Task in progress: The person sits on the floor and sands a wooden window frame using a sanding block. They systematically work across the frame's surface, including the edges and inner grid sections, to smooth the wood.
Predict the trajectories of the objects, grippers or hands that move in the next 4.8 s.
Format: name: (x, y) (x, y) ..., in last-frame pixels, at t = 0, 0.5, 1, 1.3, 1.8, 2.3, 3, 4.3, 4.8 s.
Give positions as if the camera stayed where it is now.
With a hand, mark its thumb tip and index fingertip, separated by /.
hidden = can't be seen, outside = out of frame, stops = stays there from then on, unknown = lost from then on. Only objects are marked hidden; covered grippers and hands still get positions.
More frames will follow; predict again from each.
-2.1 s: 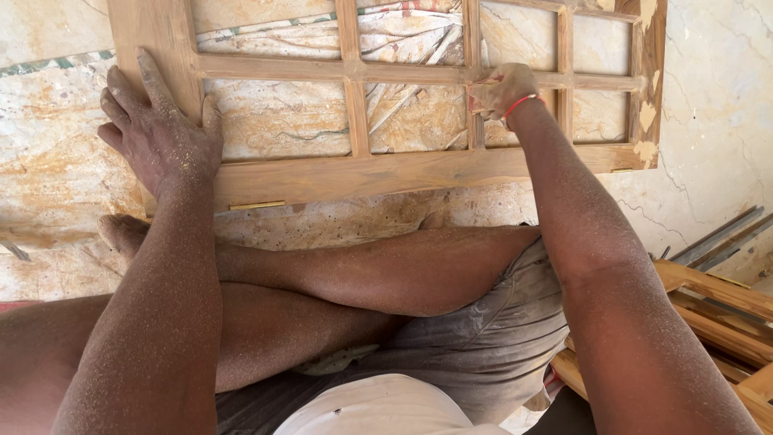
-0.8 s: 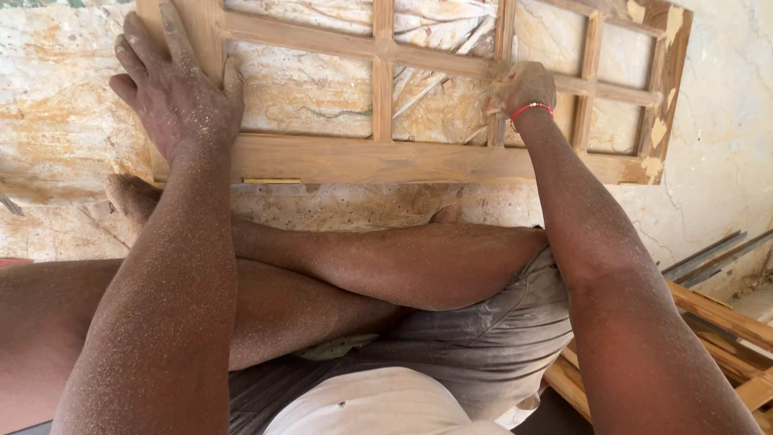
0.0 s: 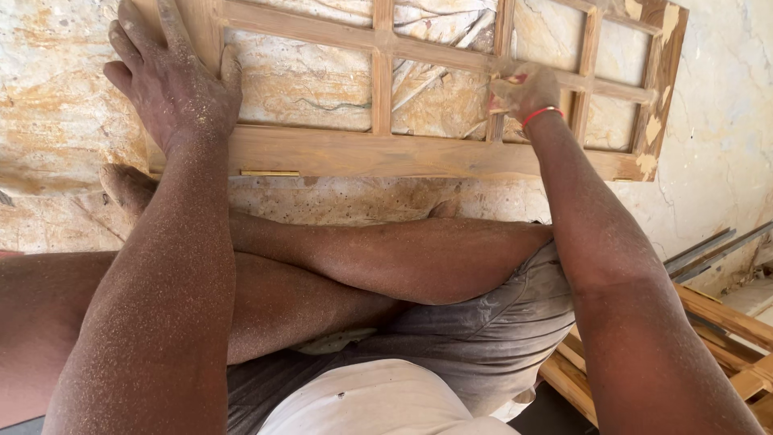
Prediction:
wooden window frame with eight openings: (500, 65) (497, 71) (503, 73) (503, 67) (502, 72) (501, 64) (508, 73) (506, 82) (450, 89)
small folded red sandpaper: (498, 97) (500, 91) (502, 148) (504, 121) (506, 141) (497, 90) (392, 75) (495, 113) (462, 46)
left hand: (232, 52)/(151, 4) (232, 50)/(154, 9) (237, 50)/(158, 5) (233, 50)/(153, 7) (238, 48)/(158, 1) (231, 42)/outside (239, 48)/outside (242, 45)/(164, 2) (239, 43)/outside
right hand: (495, 90)/(505, 89) (499, 81)/(517, 82) (498, 133)/(516, 124) (499, 129)/(512, 120) (498, 137)/(509, 123) (496, 80)/(512, 81) (380, 63)/(396, 71) (490, 105)/(492, 106) (454, 40)/(459, 41)

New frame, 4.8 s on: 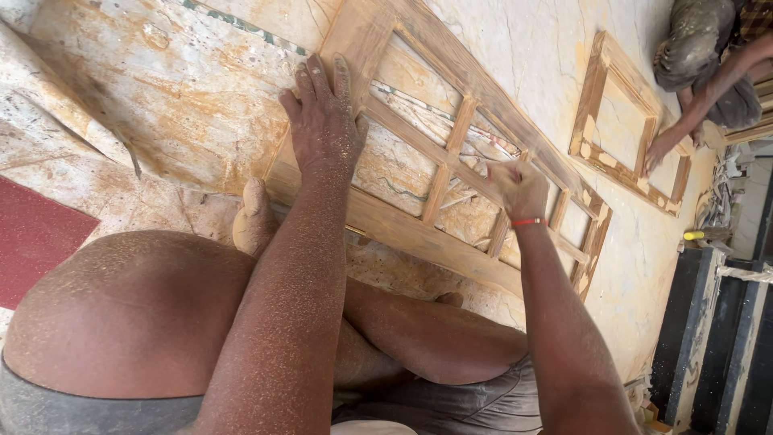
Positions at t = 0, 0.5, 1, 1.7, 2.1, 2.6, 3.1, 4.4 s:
wooden window frame with eight openings: (507, 199) (513, 201) (518, 198) (521, 204) (518, 201) (519, 199) (522, 203) (535, 209)
small folded red sandpaper: (500, 174) (478, 88) hidden hidden hidden hidden (496, 103) (572, 243)
right hand: (497, 168)/(498, 170) (477, 89)/(476, 92) (469, 116)/(471, 97) (520, 97)/(518, 98) (489, 112)/(486, 107) (479, 112)/(477, 97) (498, 102)/(500, 103) (568, 232)/(569, 235)

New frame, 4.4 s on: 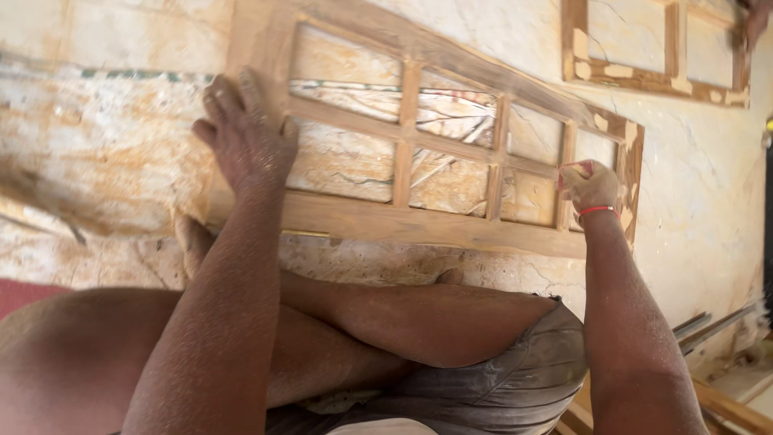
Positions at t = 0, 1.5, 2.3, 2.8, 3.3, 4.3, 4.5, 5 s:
wooden window frame with eight openings: (499, 157) (516, 185) (427, 148) (415, 145) (412, 150) (411, 138) stops
small folded red sandpaper: (569, 178) (568, 228) (508, 196) (506, 197) (490, 192) (492, 176) (491, 174) (529, 177)
left hand: (291, 116)/(239, 69) (417, 198)/(402, 190) (303, 160)/(280, 163) (297, 159)/(267, 157) (370, 188)/(351, 175) (382, 191)/(363, 176) stops
right hand: (561, 167)/(564, 170) (580, 219)/(579, 219) (516, 190)/(511, 189) (512, 190)/(508, 191) (490, 186)/(498, 188) (487, 176)/(494, 178) (486, 174)/(492, 174) (525, 175)/(526, 177)

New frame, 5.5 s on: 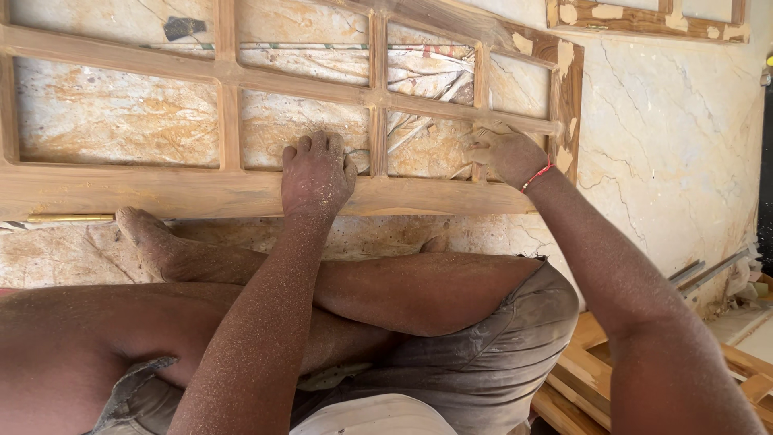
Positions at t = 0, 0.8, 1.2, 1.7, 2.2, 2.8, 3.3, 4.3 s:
small folded red sandpaper: (476, 147) (487, 166) (480, 163) (459, 157) (455, 159) (463, 157) (561, 185) (558, 199)
right hand: (487, 155)/(467, 153) (481, 170)/(483, 168) (471, 174)/(478, 159) (467, 159)/(463, 154) (460, 165)/(459, 164) (467, 161)/(467, 159) (562, 181)/(560, 176) (549, 206)/(556, 203)

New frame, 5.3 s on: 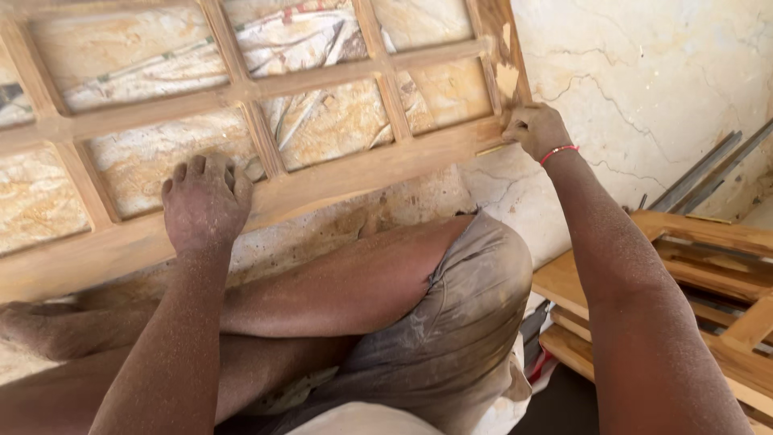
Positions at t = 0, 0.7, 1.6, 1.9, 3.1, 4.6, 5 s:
wooden window frame with eight openings: (244, 92) (242, 93) (241, 87) (246, 95) (241, 91) (230, 74) (240, 80)
small folded red sandpaper: (512, 127) (522, 122) (476, 134) (480, 141) (510, 135) (502, 93) (482, 25)
left hand: (239, 173)/(218, 172) (239, 172)/(217, 170) (237, 170)/(219, 172) (241, 171)/(219, 171) (233, 167)/(203, 165) (343, 175)/(321, 132) (351, 191)/(312, 141)
right hand: (490, 135)/(499, 130) (509, 125)/(516, 124) (469, 147)/(471, 133) (484, 144)/(482, 126) (515, 147)/(514, 119) (487, 124)/(499, 93) (465, 57)/(480, 22)

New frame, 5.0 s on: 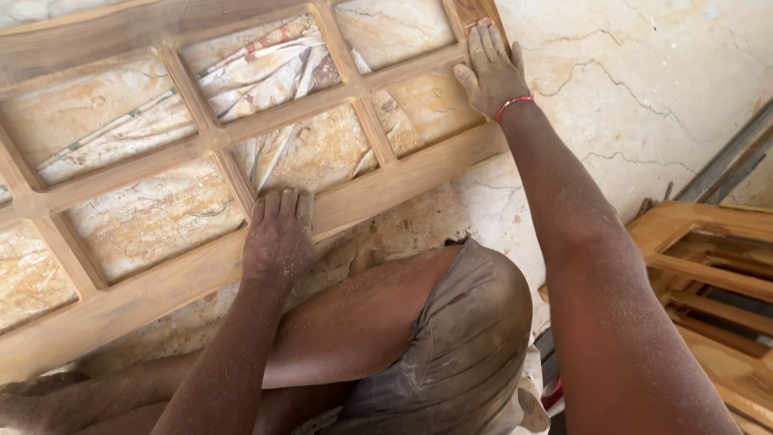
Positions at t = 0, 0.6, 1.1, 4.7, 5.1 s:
wooden window frame with eight openings: (215, 138) (209, 137) (217, 134) (216, 127) (218, 120)
left hand: (346, 236)/(301, 185) (340, 234)/(297, 185) (325, 230)/(301, 191) (335, 230)/(304, 184) (339, 223)/(303, 183)
right hand: (463, 67)/(478, 24) (453, 74)/(471, 33) (472, 74)/(490, 36) (436, 1)/outside (426, 4)/outside

